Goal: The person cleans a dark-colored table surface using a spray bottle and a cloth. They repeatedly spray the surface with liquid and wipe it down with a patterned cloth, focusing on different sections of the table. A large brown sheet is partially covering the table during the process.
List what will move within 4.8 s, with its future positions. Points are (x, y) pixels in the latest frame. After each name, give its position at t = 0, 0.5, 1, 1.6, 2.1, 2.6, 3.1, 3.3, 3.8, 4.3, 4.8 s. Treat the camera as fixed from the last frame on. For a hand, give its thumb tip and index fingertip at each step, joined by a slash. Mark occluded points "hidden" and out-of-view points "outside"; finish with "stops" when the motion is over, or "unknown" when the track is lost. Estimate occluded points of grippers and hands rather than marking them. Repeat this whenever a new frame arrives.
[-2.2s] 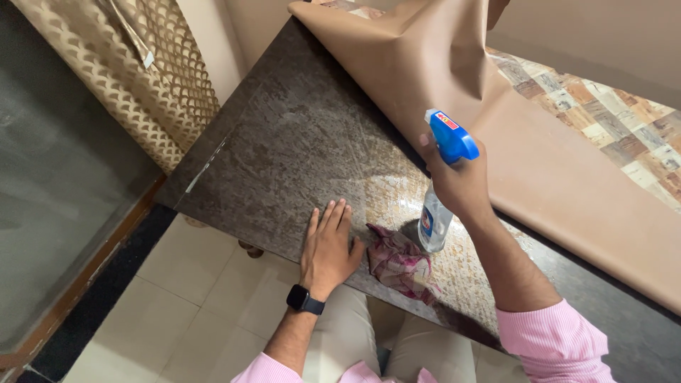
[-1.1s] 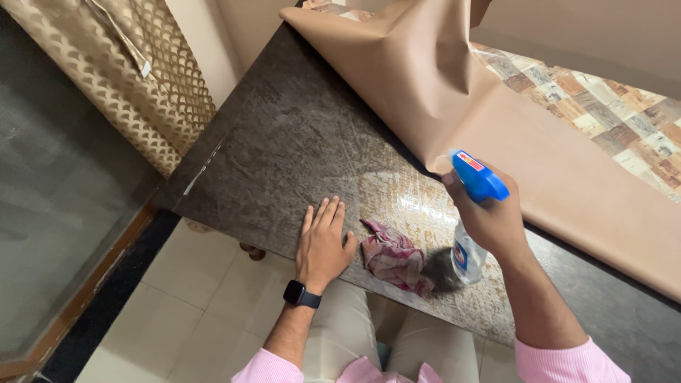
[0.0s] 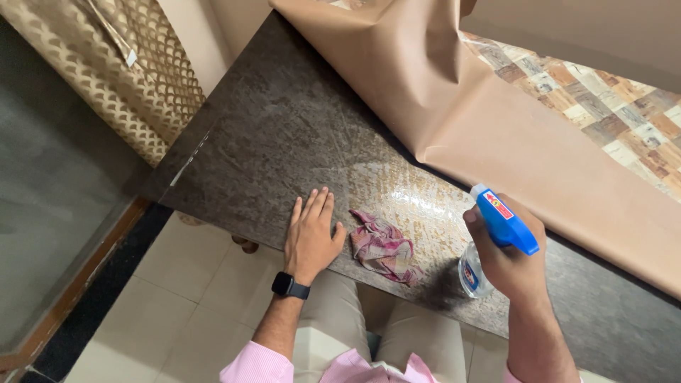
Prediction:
clear spray bottle with blue trigger head: (491, 247) (495, 245) (502, 248) (490, 251) (482, 253) (470, 258) (467, 261) (466, 261) (464, 263) (454, 266) (459, 249)
right hand: (469, 213)/(474, 221) (479, 215)/(480, 219) (485, 217)/(489, 224) (466, 227)/(471, 227) (457, 230)/(461, 231) (444, 237)/(449, 235) (441, 245)/(446, 242) (440, 247)/(445, 243) (444, 253)/(441, 246) (433, 265)/(429, 255) (430, 223)/(436, 227)

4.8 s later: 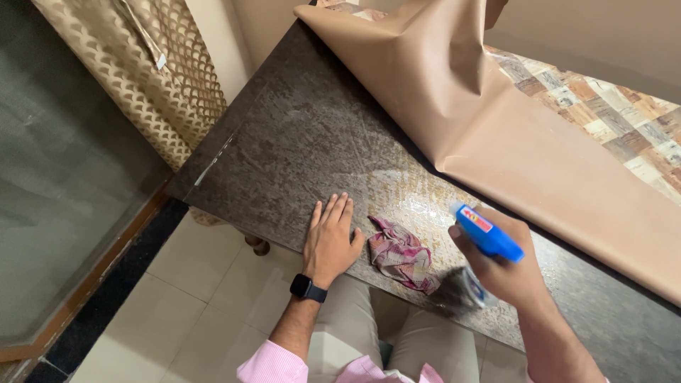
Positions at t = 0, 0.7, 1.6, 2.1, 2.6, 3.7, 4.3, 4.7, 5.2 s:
clear spray bottle with blue trigger head: (482, 260) (468, 255) (459, 263) (479, 252) (511, 274) (536, 256) (544, 245) stops
pink patterned cloth: (401, 256) (401, 256) (401, 256) (401, 256) (401, 256) (401, 256) (401, 256) (383, 250) (385, 211)
left hand: (356, 229)/(348, 198) (356, 229)/(347, 198) (356, 229)/(347, 198) (356, 229)/(347, 198) (357, 228)/(345, 198) (357, 228)/(335, 192) (357, 233)/(340, 198) stops
right hand: (453, 233)/(459, 237) (438, 233)/(440, 233) (435, 258)/(434, 255) (450, 226)/(452, 227) (470, 249)/(484, 257) (543, 211)/(537, 216) (508, 259)/(593, 270) (382, 276)/(380, 239) (383, 227)/(381, 198)

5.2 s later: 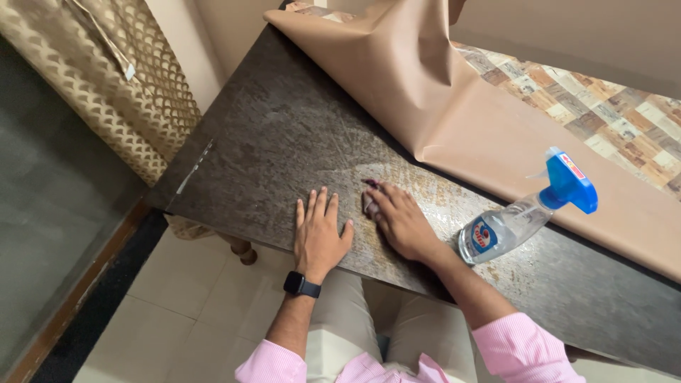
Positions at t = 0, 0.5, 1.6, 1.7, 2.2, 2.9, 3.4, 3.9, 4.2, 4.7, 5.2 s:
pink patterned cloth: (376, 201) (375, 150) (353, 110) (351, 108) (354, 121) (374, 191) (380, 236) (354, 173) (348, 139) (335, 110) (332, 105)
left hand: (349, 222)/(334, 194) (350, 222)/(335, 195) (350, 221)/(334, 194) (350, 221)/(334, 193) (350, 221)/(336, 194) (350, 216)/(336, 190) (341, 216)/(334, 193) (341, 216)/(333, 192) (343, 216)/(336, 192) (347, 218)/(338, 194) (314, 207)/(295, 177)
right hand: (376, 216)/(371, 189) (373, 161)/(373, 141) (353, 116)/(355, 96) (351, 113)/(353, 94) (353, 131)/(353, 111) (374, 211)/(368, 181) (389, 259)/(367, 233) (353, 189)/(346, 170) (345, 151)/(341, 136) (333, 120)/(329, 102) (332, 112)/(328, 96)

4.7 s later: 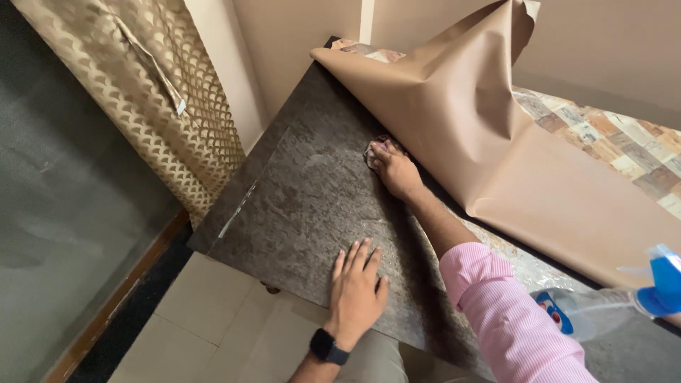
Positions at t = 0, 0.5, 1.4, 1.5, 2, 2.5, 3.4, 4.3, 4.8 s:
pink patterned cloth: (379, 152) (376, 147) (384, 196) (383, 196) (368, 157) (353, 122) (357, 131) (352, 147) (339, 113)
left hand: (385, 277)/(377, 247) (351, 261)/(334, 225) (349, 255)/(332, 223) stops
right hand: (375, 162)/(373, 144) (375, 153)/(372, 137) (390, 219)/(374, 194) (386, 218)/(373, 193) (372, 171)/(360, 152) (359, 133)/(346, 117) (359, 145)/(349, 129) (356, 161)/(345, 144) (343, 125)/(333, 109)

